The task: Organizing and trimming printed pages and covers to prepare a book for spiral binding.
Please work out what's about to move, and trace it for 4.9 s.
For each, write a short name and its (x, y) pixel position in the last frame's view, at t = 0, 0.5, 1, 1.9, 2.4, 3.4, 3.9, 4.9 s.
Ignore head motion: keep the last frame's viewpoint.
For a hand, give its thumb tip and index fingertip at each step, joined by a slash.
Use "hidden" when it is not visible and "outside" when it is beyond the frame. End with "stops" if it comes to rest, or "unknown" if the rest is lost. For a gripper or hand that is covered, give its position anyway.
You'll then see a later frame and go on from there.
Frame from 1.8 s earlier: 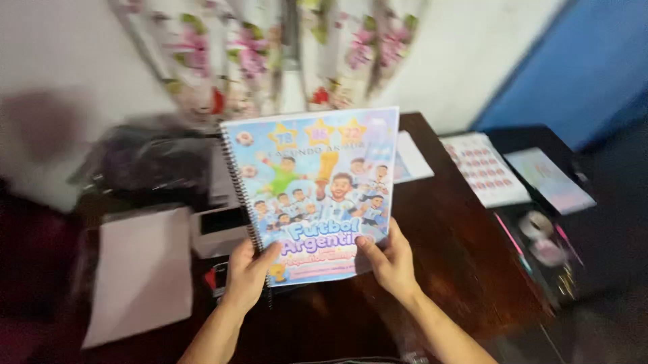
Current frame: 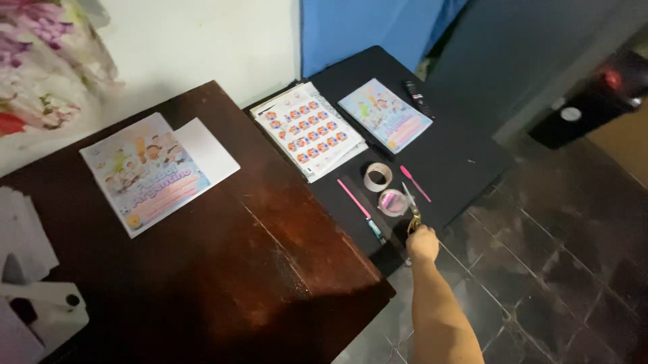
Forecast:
spiral-bound Futbol Argentino book: hidden outside outside outside outside outside outside (10, 360)
gold-handled scissors: (413, 210) hidden hidden outside outside outside outside outside

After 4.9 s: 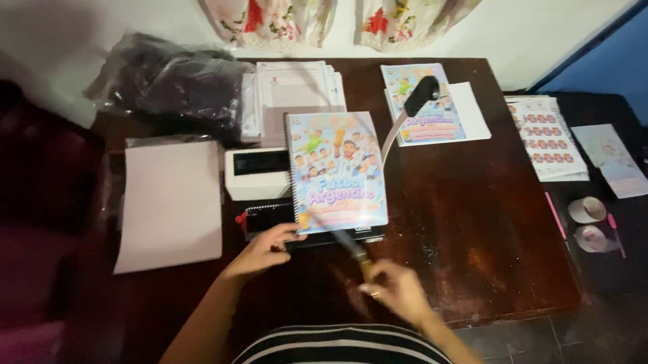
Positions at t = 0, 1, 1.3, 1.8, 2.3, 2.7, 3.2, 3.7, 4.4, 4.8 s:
spiral-bound Futbol Argentino book: (336, 172) (343, 186) (445, 180) (471, 170) (384, 269) (464, 321) (490, 335) (468, 332) (466, 326) (465, 323)
gold-handled scissors: (354, 251) hidden hidden hidden (403, 204) stops
left hand: (287, 257)/(300, 227) (249, 252)/(263, 222) (273, 169)/(277, 157) (366, 232)/(367, 207) (415, 255)/(402, 246) (495, 310)/(518, 286) (525, 332)/(554, 323) (510, 315)/(528, 313) (488, 315)/(502, 308) (485, 311)/(498, 311)
right hand: (362, 289)/(372, 276) (368, 204)/(374, 198) (467, 247)/(485, 239) (465, 247)/(485, 229) (477, 289)/(516, 241) (503, 297)/(514, 283) (546, 333)/(553, 314) (524, 326)/(539, 314) (512, 327)/(525, 307) (510, 324)/(522, 297)

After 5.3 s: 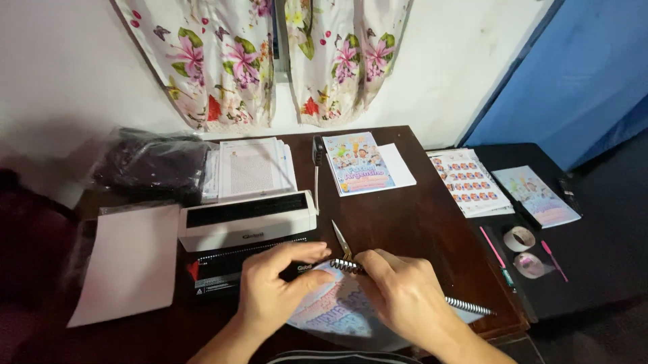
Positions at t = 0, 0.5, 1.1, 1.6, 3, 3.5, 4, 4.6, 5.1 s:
spiral-bound Futbol Argentino book: (354, 308) (349, 310) (363, 315) (365, 235) (505, 254) (555, 208) (555, 208) hidden hidden
left hand: (329, 275)/(320, 246) (326, 266)/(327, 255) (340, 271)/(327, 219) (300, 222)/(298, 216) unknown
right hand: (361, 281)/(360, 265) (361, 283)/(360, 268) (362, 271)/(357, 254) (424, 299)/(436, 292) (547, 275)/(551, 268) (586, 241)/(593, 246) (486, 248)/(486, 247) (326, 285)/(328, 283) (332, 306)/(332, 312)

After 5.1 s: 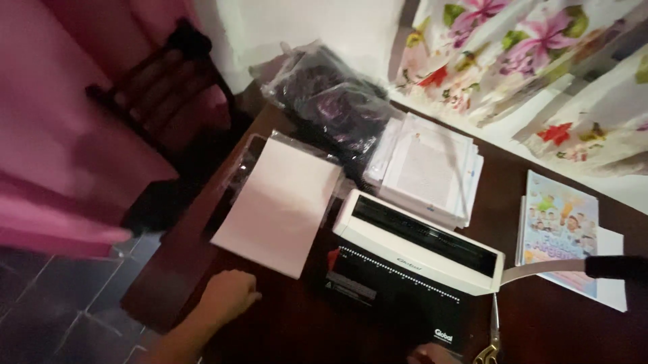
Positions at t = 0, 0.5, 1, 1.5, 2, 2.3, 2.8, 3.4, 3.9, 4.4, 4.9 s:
translucent plastic cover sheet: (280, 205) (280, 205) (292, 197) (395, 276) (323, 340) (314, 320) (304, 320) (314, 330) (315, 361) (416, 335) (522, 328)
black plastic cover sheet: hidden hidden hidden hidden hidden hidden (221, 221) (217, 248) (220, 272) (156, 301) (541, 353)
left hand: (255, 302)/(247, 295) (262, 266)/(263, 268) (212, 246)/(212, 228) (218, 241)/(222, 236) (216, 238)/(216, 240) (210, 253)/(214, 247) (200, 249)/(208, 240) (184, 265)/(191, 251) (232, 288)/(244, 281) outside outside
right hand: (417, 351)/(413, 357) (278, 280)/(278, 258) (283, 263)/(294, 261) (422, 286)/(413, 274) (273, 293)/(286, 252) (268, 257)/(272, 253) (274, 262)/(278, 265) (247, 298)/(252, 300) (245, 341)/(252, 336) outside outside

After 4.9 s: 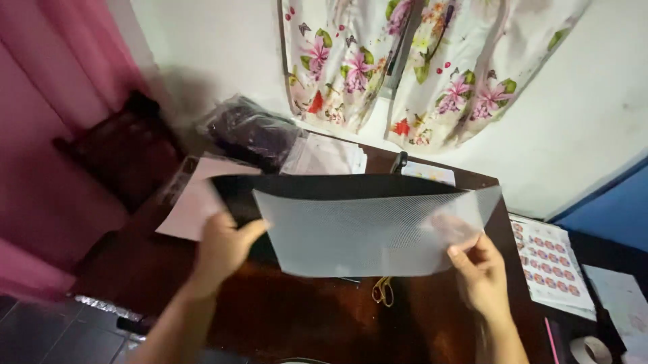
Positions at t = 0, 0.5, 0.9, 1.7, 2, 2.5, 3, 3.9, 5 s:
translucent plastic cover sheet: (375, 233) (356, 211) (341, 240) (341, 236) (328, 240) (330, 238) (355, 235) (361, 230) (325, 261)
black plastic cover sheet: (324, 189) (353, 212) (334, 247) (341, 236) (328, 240) (330, 238) (355, 235) (361, 230) (325, 261)
left hand: (266, 225)/(260, 223) (311, 260)/(303, 240) (296, 227)/(290, 225) (296, 228)/(294, 215) (282, 235)/(283, 221) (279, 233)/(282, 220) (290, 227)/(290, 211) (289, 219)/(292, 206) (282, 260)/(275, 249)
right hand: (452, 249)/(454, 237) (338, 203)/(343, 203) (381, 256)/(382, 251) (373, 269)/(374, 263) (378, 277)/(377, 270) (388, 278)/(386, 269) (401, 279)/(404, 272) (407, 275)/(408, 267) (368, 289)/(368, 286)

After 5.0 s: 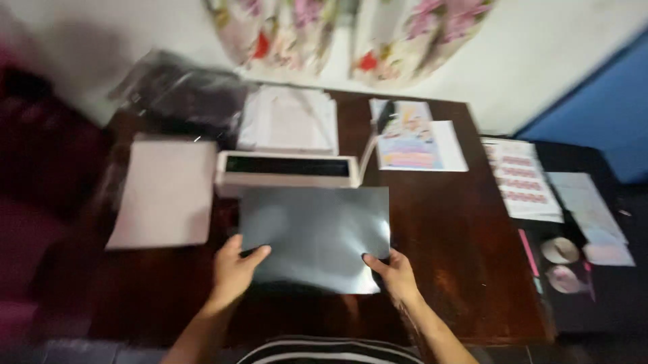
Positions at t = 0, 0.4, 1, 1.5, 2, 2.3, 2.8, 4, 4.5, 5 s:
translucent plastic cover sheet: (315, 239) (306, 244) (295, 236) (291, 236) (286, 235) (288, 236) (290, 236) (288, 236) (288, 236) (298, 246)
black plastic cover sheet: (315, 239) (306, 244) (295, 236) (291, 236) (286, 235) (288, 236) (290, 236) (288, 236) (288, 236) (298, 246)
binding machine lever with black grip: (382, 126) (382, 126) (382, 126) (382, 126) (382, 126) (382, 126) (401, 158) (376, 239) (385, 145) (386, 126)
left hand: (268, 249)/(257, 238) (265, 247)/(253, 233) (256, 231)/(246, 214) (258, 251)/(237, 227) (282, 257)/(291, 236) (281, 257)/(291, 237) (287, 261)/(293, 236) (287, 262)/(293, 236) (286, 262)/(292, 235) (295, 278)/(301, 253)
right hand: (365, 257)/(363, 252) (349, 251)/(364, 228) (334, 240)/(343, 220) (331, 240)/(342, 220) (329, 241)/(340, 220) (356, 212)/(370, 204) (395, 168)/(399, 169) (366, 256)/(380, 228) (385, 120)/(386, 122) (394, 225)/(397, 219)

